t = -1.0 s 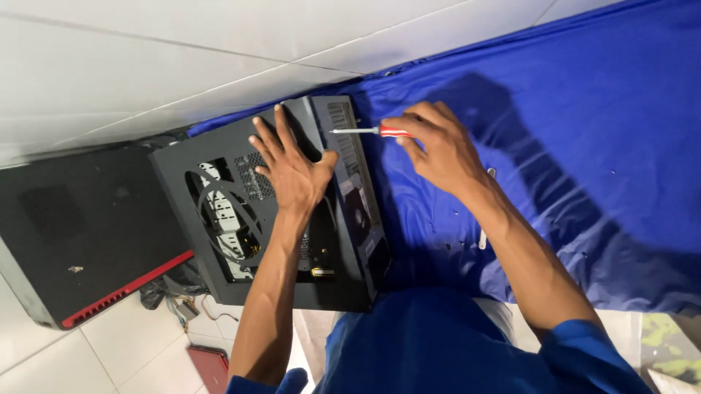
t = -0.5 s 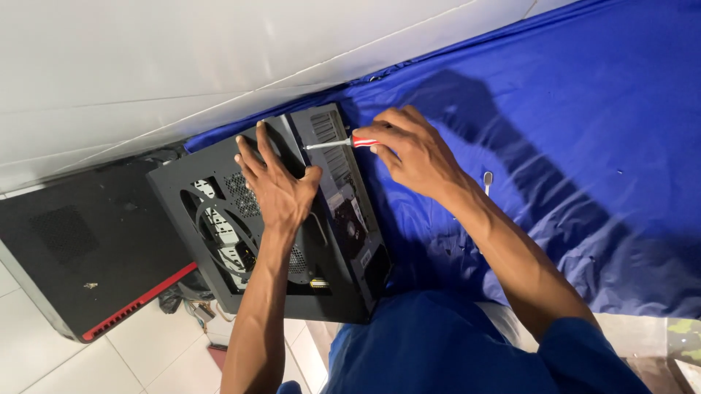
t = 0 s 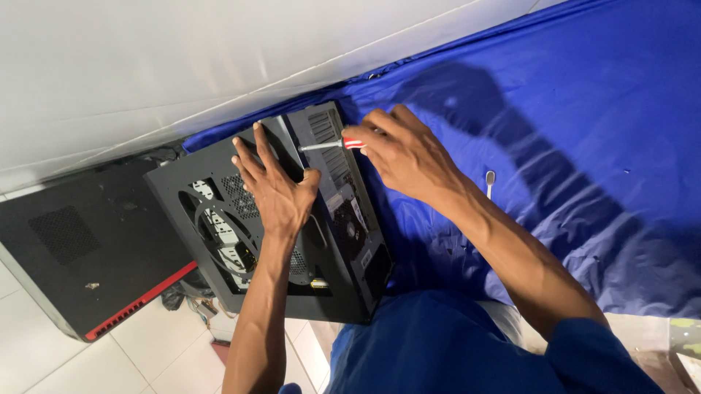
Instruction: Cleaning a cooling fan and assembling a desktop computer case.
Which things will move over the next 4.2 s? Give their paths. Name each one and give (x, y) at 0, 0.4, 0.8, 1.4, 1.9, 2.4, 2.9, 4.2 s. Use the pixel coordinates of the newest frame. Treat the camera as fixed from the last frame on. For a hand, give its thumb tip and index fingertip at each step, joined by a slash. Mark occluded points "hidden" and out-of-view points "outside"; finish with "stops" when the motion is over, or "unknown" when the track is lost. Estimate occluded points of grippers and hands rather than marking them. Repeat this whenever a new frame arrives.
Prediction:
red and white handled screwdriver: (344, 143) (343, 145) (343, 141) (341, 139) (342, 139) (343, 140) (344, 138) (415, 180)
left hand: (311, 179)/(255, 127) (317, 180)/(263, 135) (316, 177)/(263, 136) (313, 175)/(261, 136) (315, 174)/(258, 135) (316, 174)/(258, 136) (317, 174)/(255, 137) (249, 260)/(214, 239)
right hand: (367, 150)/(350, 139) (358, 147)/(355, 133) (355, 141)/(354, 127) (355, 144)/(353, 121) (356, 142)/(354, 124) (358, 146)/(354, 120) (360, 149)/(352, 125) (434, 191)/(421, 178)

